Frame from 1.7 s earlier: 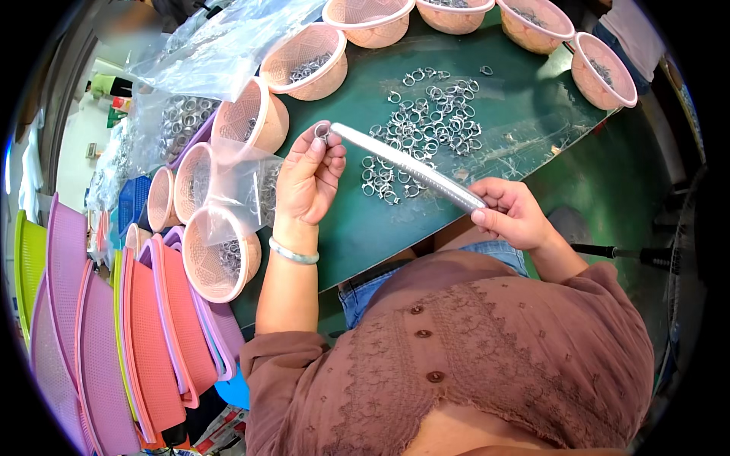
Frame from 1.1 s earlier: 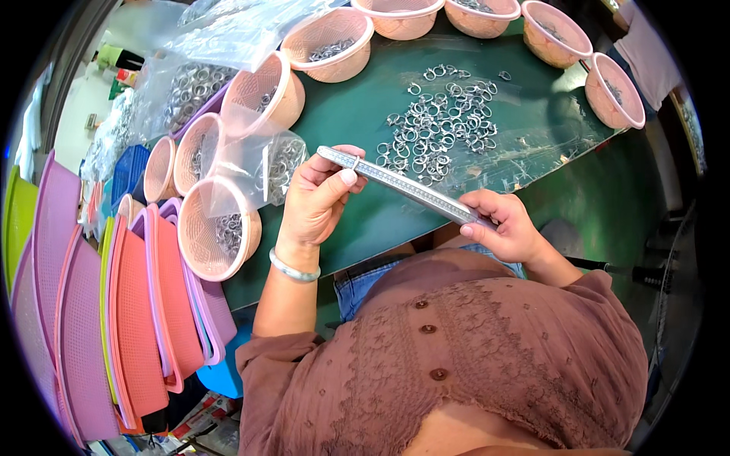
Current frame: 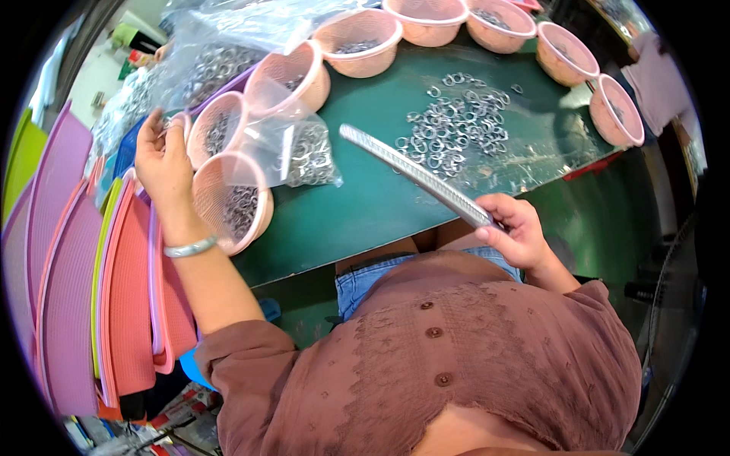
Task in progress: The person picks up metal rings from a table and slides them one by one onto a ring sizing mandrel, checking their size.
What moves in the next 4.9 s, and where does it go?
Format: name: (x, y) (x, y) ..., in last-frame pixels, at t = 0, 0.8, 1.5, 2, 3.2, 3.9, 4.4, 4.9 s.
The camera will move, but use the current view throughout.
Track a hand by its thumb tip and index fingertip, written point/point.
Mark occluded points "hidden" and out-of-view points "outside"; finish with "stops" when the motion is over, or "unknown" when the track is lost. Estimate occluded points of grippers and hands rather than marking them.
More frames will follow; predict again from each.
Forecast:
metal ring sizing mandrel: (420, 173) (458, 130) (422, 170) (429, 166) (417, 195) (414, 195) stops
silver ring: hidden (388, 103) (358, 122) (345, 128) (380, 174) (374, 175) (369, 175) (369, 170)
left hand: (175, 114)/(163, 108) (384, 104)/(388, 100) (347, 129)/(356, 107) (331, 137)/(345, 123) (379, 183)/(373, 145) (366, 182)/(373, 166) (362, 178)/(366, 168) (368, 176)/(377, 167)
right hand: (479, 233)/(475, 212) (497, 196)/(489, 179) (477, 222)/(474, 208) (484, 223)/(474, 207) (472, 246)/(469, 226) (467, 244)/(464, 221) (467, 245)/(463, 226) (470, 245)/(465, 227)

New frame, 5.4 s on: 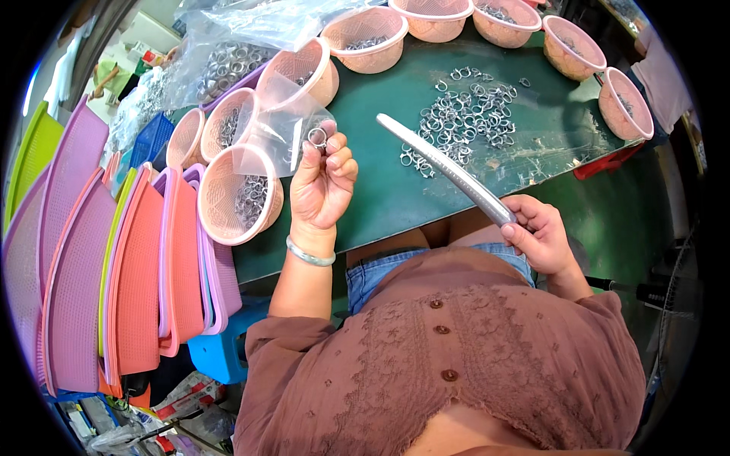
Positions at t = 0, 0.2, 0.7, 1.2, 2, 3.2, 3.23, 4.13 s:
metal ring sizing mandrel: (449, 166) (444, 172) (445, 173) (441, 181) (434, 192) (452, 166) (452, 166) (466, 154)
silver ring: (317, 137) (319, 139) (323, 145) (330, 150) (328, 163) (329, 147) (329, 147) (241, 115)
left hand: (303, 146)/(328, 124) (304, 151)/(321, 122) (300, 152)/(328, 132) (311, 153)/(337, 134) (319, 171)/(334, 146) (299, 146)/(339, 148) (299, 145)/(340, 149) (236, 114)/(243, 113)
right hand: (503, 230)/(496, 213) (501, 232)/(493, 214) (501, 232)/(493, 215) (500, 239)/(492, 222) (494, 246)/(488, 229) (505, 219)/(495, 206) (505, 218)/(496, 205) (515, 210)/(506, 198)

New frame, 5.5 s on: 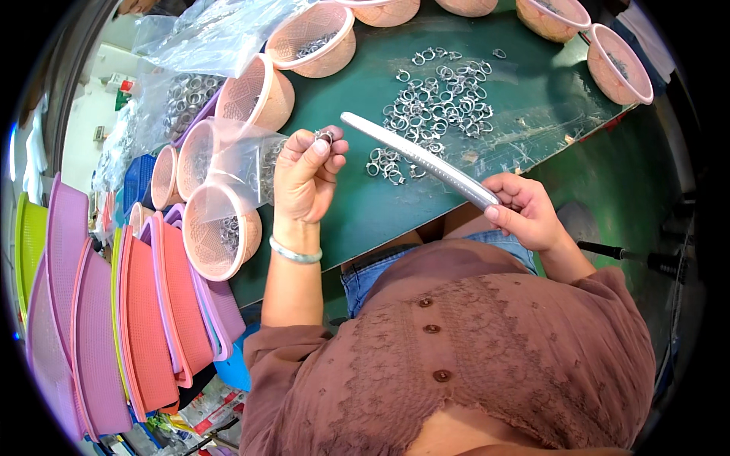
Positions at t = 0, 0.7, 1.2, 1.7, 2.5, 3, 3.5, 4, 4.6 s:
metal ring sizing mandrel: (422, 156) (402, 189) (399, 193) (376, 232) (444, 141) (394, 192) (386, 203) (386, 212) (344, 256)
silver ring: (324, 138) (338, 169) (337, 178) (227, 222) hidden hidden hidden hidden hidden
silver ring: hidden hidden hidden hidden (373, 167) (299, 164) (324, 191) (333, 206) (264, 259)
left hand: (319, 144)/(317, 142) (328, 174)/(340, 153) (333, 189)/(339, 165) (230, 225)/(225, 208) (374, 177)/(375, 144) (284, 167)/(304, 155) (315, 196)/(327, 174) (324, 215)/(333, 190) (263, 271)/(261, 237)
right hand: (491, 212)/(480, 196) (472, 234)/(467, 214) (465, 238)/(461, 216) (452, 260)/(442, 237) (502, 216)/(490, 194) (464, 241)/(456, 223) (456, 245)/(452, 225) (453, 250)/(447, 231) (437, 278)/(420, 252)

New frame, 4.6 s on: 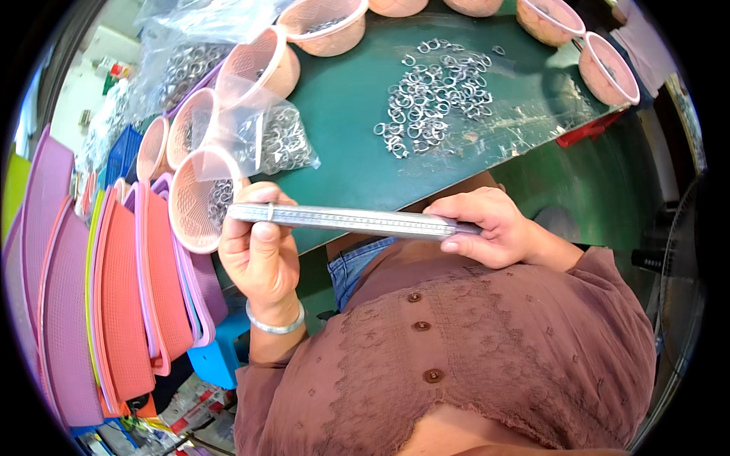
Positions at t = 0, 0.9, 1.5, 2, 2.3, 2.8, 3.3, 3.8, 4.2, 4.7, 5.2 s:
metal ring sizing mandrel: (351, 220) (380, 185) (428, 119) (447, 98) (444, 100) (437, 99) (415, 119) (395, 162) (388, 172) (388, 176) (401, 171)
silver ring: (270, 212) (297, 188) hidden hidden hidden hidden hidden hidden hidden hidden hidden
silver ring: hidden hidden hidden hidden hidden (353, 142) (315, 110) (312, 126) (340, 152) (340, 161) (159, 162)
left hand: (268, 225)/(267, 189) (292, 189)/(294, 180) (215, 198)/(203, 186) (390, 154)/(385, 125) (380, 133)/(379, 130) (340, 143)/(338, 118) (310, 116)/(321, 104) (304, 134)/(319, 112) (335, 166)/(345, 141) (336, 173)/(345, 150) (169, 163)/(161, 143)
right hand: (447, 245)/(431, 218) (457, 224)/(444, 204) (484, 175)/(470, 159) (492, 154)/(478, 143) (490, 160)/(475, 145) (489, 163)/(473, 154) (479, 176)/(464, 166) (469, 212)/(457, 200) (457, 217)/(448, 201) (455, 219)/(447, 201) (475, 219)/(466, 196)

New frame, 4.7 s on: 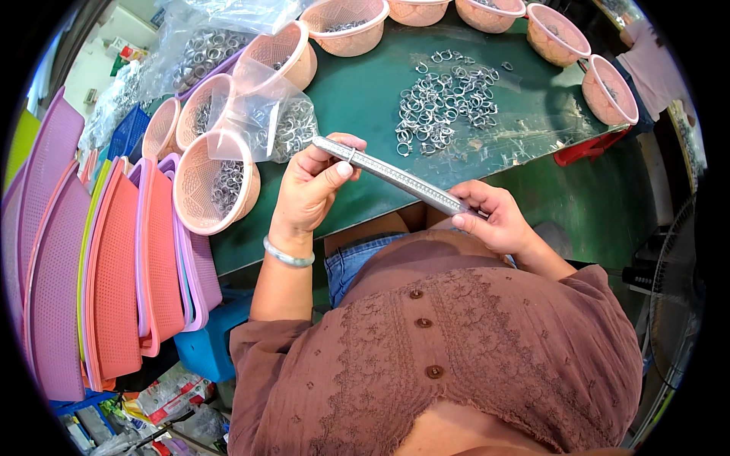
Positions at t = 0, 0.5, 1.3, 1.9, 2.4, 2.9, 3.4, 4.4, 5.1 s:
metal ring sizing mandrel: (394, 174) (407, 169) (462, 115) (450, 119) (421, 144) (409, 164) (398, 171) (394, 177) (451, 129)
silver ring: (351, 154) (176, 134) hidden hidden hidden hidden hidden hidden hidden
silver ring: hidden hidden hidden (387, 120) (349, 105) (337, 121) (349, 145) (350, 156) hidden
left hand: (347, 165)/(356, 145) (186, 136)/(180, 115) (398, 127)/(390, 118) (386, 127)/(386, 112) (337, 99)/(354, 89) (335, 126)/(349, 118) (342, 153)/(348, 131) (343, 161)/(350, 145) (383, 147)/(392, 130)
right hand: (455, 220)/(448, 202) (475, 220)/(468, 198) (503, 188)/(492, 170) (492, 188)/(481, 172) (476, 203)/(466, 188) (467, 214)/(460, 199) (463, 220)/(455, 202) (455, 225)/(447, 206) (495, 192)/(484, 179)

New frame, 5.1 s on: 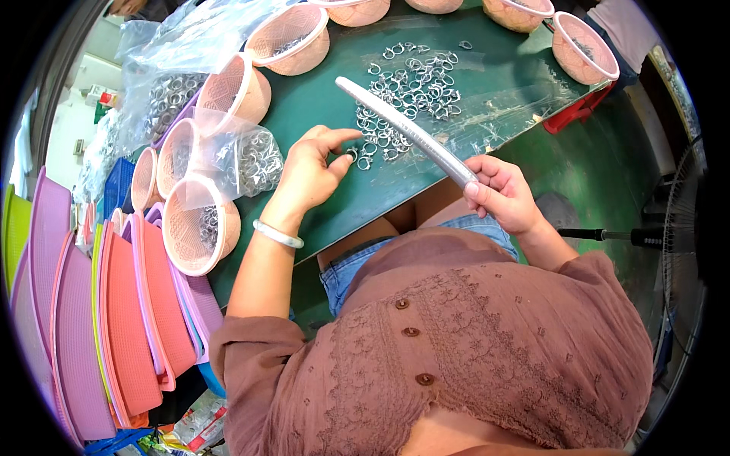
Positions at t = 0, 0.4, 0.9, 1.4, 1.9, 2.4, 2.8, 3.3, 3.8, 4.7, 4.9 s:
metal ring sizing mandrel: (411, 129) (400, 139) (375, 176) (362, 187) (361, 193) (382, 177) (421, 137) (411, 124) (414, 124) (381, 175) (382, 178)
silver ring: (351, 154) (322, 142) (292, 155) (329, 180) (329, 186) (263, 122) hidden hidden hidden hidden hidden
silver ring: (364, 163) (364, 163) (364, 163) (364, 163) (364, 163) (364, 163) (364, 163) (364, 163) (364, 163) (305, 147) (308, 153)
left hand: (348, 161)/(353, 141) (321, 141)/(321, 142) (281, 152)/(299, 142) (327, 189)/(337, 167) (327, 198)/(335, 171) (260, 121)/(270, 113) (247, 21)/(252, 29) (124, 145)/(118, 131) (374, 173)/(354, 155) (300, 156)/(297, 137) (304, 161)/(294, 133)
right hand: (469, 187)/(456, 174) (462, 193)/(450, 180) (443, 217)/(432, 202) (429, 224)/(420, 207) (428, 229)/(418, 209) (447, 217)/(437, 199) (478, 196)/(467, 179) (471, 184)/(457, 168) (474, 184)/(461, 170) (445, 218)/(437, 203) (443, 218)/(435, 203)

